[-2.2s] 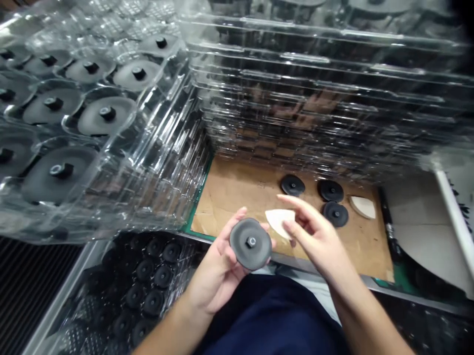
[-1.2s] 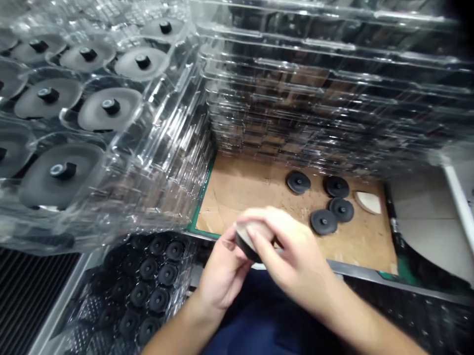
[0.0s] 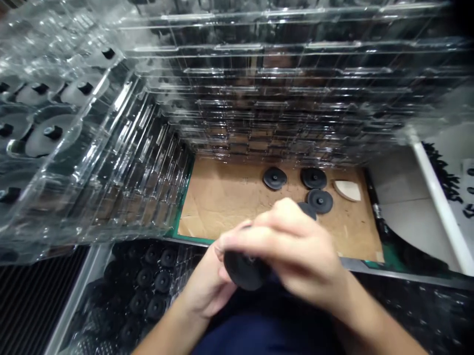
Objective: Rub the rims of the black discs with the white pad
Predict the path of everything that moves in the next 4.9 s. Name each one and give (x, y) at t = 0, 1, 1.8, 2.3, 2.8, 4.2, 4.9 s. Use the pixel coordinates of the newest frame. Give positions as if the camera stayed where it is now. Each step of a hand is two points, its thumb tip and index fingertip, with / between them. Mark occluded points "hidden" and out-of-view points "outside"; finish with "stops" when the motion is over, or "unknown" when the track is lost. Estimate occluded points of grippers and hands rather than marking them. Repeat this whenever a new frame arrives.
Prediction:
black disc with center stud: (247, 268) (232, 269) (237, 246) (238, 263) (241, 277) hidden (219, 238)
white wedge-shaped pad: hidden (226, 245) (226, 279) (258, 262) hidden hidden (199, 259)
left hand: (251, 264)/(253, 224) (227, 270)/(246, 232) (233, 266)/(240, 225) (233, 285)/(236, 230) (245, 269)/(254, 251) unknown
right hand: (260, 237)/(232, 236) (253, 269)/(226, 252) (241, 288)/(218, 268) (269, 266)/(251, 252) (245, 251)/(220, 252) (228, 267)/(204, 264) (217, 268)/(200, 250)

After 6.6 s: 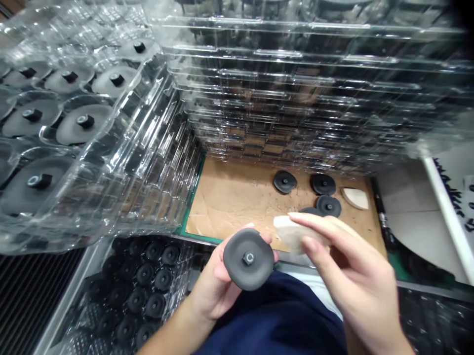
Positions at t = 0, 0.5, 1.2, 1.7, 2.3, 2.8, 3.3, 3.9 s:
black disc with center stud: (248, 259) (249, 250) (251, 238) (250, 252) (254, 273) (243, 260) (267, 262) (278, 288)
white wedge-shaped pad: (293, 234) (273, 243) (237, 259) (275, 262) (262, 208) (262, 222) stops
right hand: (291, 243)/(276, 227) (274, 249)/(246, 253) (266, 271)/(244, 250) (282, 265)/(261, 252) (269, 215)/(251, 214) (278, 237)/(267, 231) (296, 250)/(284, 247) (289, 302)/(282, 285)

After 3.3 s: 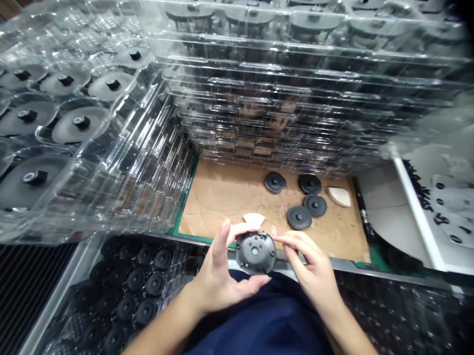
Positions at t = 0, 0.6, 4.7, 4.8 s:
black disc with center stud: (256, 253) (265, 275) outside outside
left hand: (259, 276)/(230, 223) (276, 314)/(241, 213) outside/(267, 341) outside/(265, 328)
right hand: (285, 245)/(273, 242) (275, 288)/(268, 273) outside outside/(270, 354)

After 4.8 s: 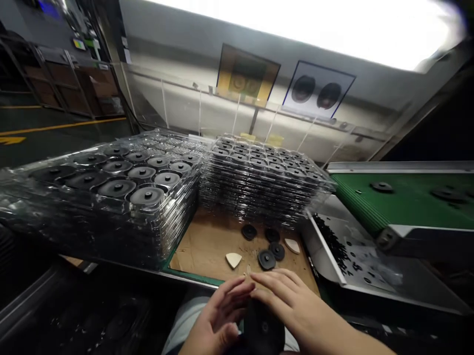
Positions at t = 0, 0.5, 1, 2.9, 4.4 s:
black disc with center stud: (263, 327) (235, 265) (218, 240) (239, 244) (236, 248)
white wedge-shaped pad: (233, 259) (233, 259) hidden hidden (240, 229)
left hand: (231, 324)/(243, 280) (226, 260)/(231, 248) (213, 236)/(212, 234) (243, 237)/(244, 239) (240, 241)/(238, 236)
right hand: (258, 347)/(245, 298) (232, 285)/(237, 251) (231, 255)/(225, 254) (246, 226)/(234, 223) (248, 236)/(240, 229)

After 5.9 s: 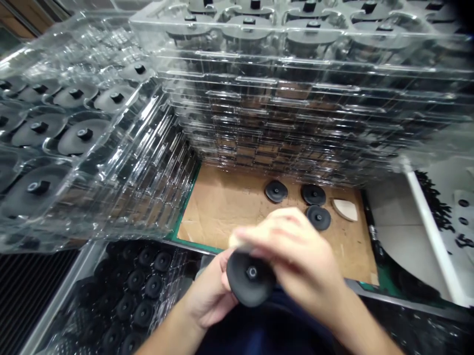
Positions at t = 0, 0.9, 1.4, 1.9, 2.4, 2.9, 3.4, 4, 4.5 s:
black disc with center stud: (251, 277) (249, 269) (246, 270) (239, 275) (238, 255) (241, 237) (237, 266) (245, 267) hidden
white wedge-shaped pad: (243, 244) (273, 244) (250, 237) (260, 237) (267, 238) (220, 257) (265, 226) (299, 247) (223, 256)
left hand: (250, 284)/(263, 247) (243, 275)/(262, 245) (232, 292)/(259, 241) (229, 275)/(252, 236) (225, 269)/(241, 227) (222, 277)/(241, 229) (222, 275)/(245, 233) (235, 274)/(254, 236) unknown
right hand: (266, 244)/(241, 236) (281, 250)/(263, 234) (256, 244)/(231, 244) (246, 249)/(219, 246) (267, 238)/(260, 229) (242, 268)/(222, 253) (277, 233)/(259, 224) (296, 246)/(286, 230) (263, 278)/(233, 273)

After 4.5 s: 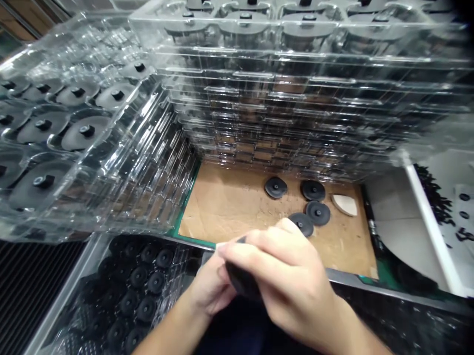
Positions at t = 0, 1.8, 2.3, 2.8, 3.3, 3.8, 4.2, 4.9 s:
black disc with center stud: hidden (238, 272) (234, 256) (237, 249) (232, 249) (227, 255) (236, 250) (238, 242)
white wedge-shaped pad: (222, 247) hidden hidden (205, 271) (215, 251) (224, 235) (271, 248) (283, 243)
right hand: (261, 267)/(232, 263) (244, 255)/(221, 256) (262, 242)/(251, 238) (232, 261)/(208, 260) (258, 238)/(251, 236) (238, 252)/(220, 241) (280, 251)/(266, 240) (283, 241)/(275, 232)

